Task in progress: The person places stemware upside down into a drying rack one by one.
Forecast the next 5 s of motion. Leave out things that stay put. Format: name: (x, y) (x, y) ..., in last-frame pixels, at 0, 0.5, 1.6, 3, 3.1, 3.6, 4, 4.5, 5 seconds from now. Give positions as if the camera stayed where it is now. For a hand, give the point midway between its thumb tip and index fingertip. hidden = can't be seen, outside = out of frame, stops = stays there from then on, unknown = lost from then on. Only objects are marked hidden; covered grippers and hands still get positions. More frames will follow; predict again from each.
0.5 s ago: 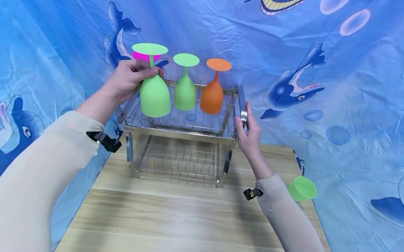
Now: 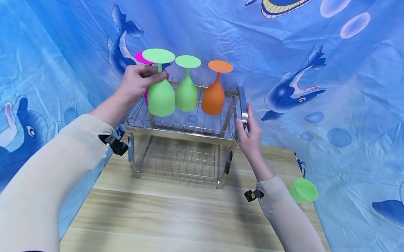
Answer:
green plastic wine glass: (161, 90) (162, 98) stops
left hand: (161, 73) (162, 82) (151, 86) (146, 160) (151, 164) (164, 172) (165, 176) stops
right hand: (241, 111) (241, 112) (240, 111) (281, 138) (290, 146) (309, 173) (315, 186) (308, 190) (305, 189)

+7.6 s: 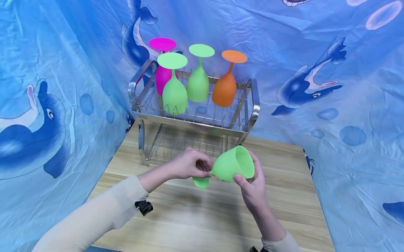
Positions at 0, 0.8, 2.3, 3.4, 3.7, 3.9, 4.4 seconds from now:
green plastic wine glass: (227, 167) (209, 166) (208, 154) (204, 155) (202, 155) stops
left hand: (207, 176) (185, 167) (186, 176) (192, 144) (189, 142) (188, 142) (188, 138)
right hand: (235, 163) (229, 168) (224, 160) (217, 164) (216, 164) stops

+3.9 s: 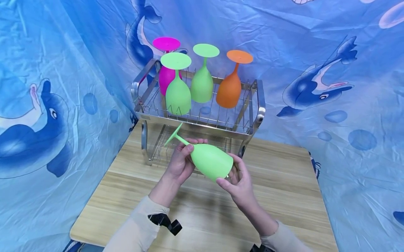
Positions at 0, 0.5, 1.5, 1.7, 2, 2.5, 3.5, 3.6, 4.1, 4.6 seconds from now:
green plastic wine glass: (205, 157) (205, 156) (205, 157) (206, 156) (205, 152) (212, 116) (228, 85) (227, 86) (223, 93) (221, 98)
left hand: (191, 144) (191, 140) (193, 138) (195, 136) (196, 131) (211, 90) (234, 66) (235, 66) (230, 75) (228, 83)
right hand: (218, 167) (216, 167) (264, 113) (262, 109) stops

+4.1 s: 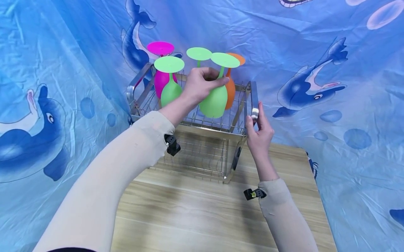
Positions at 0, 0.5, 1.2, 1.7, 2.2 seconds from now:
left hand: (223, 78) (221, 85) (214, 87) (203, 93) (179, 111)

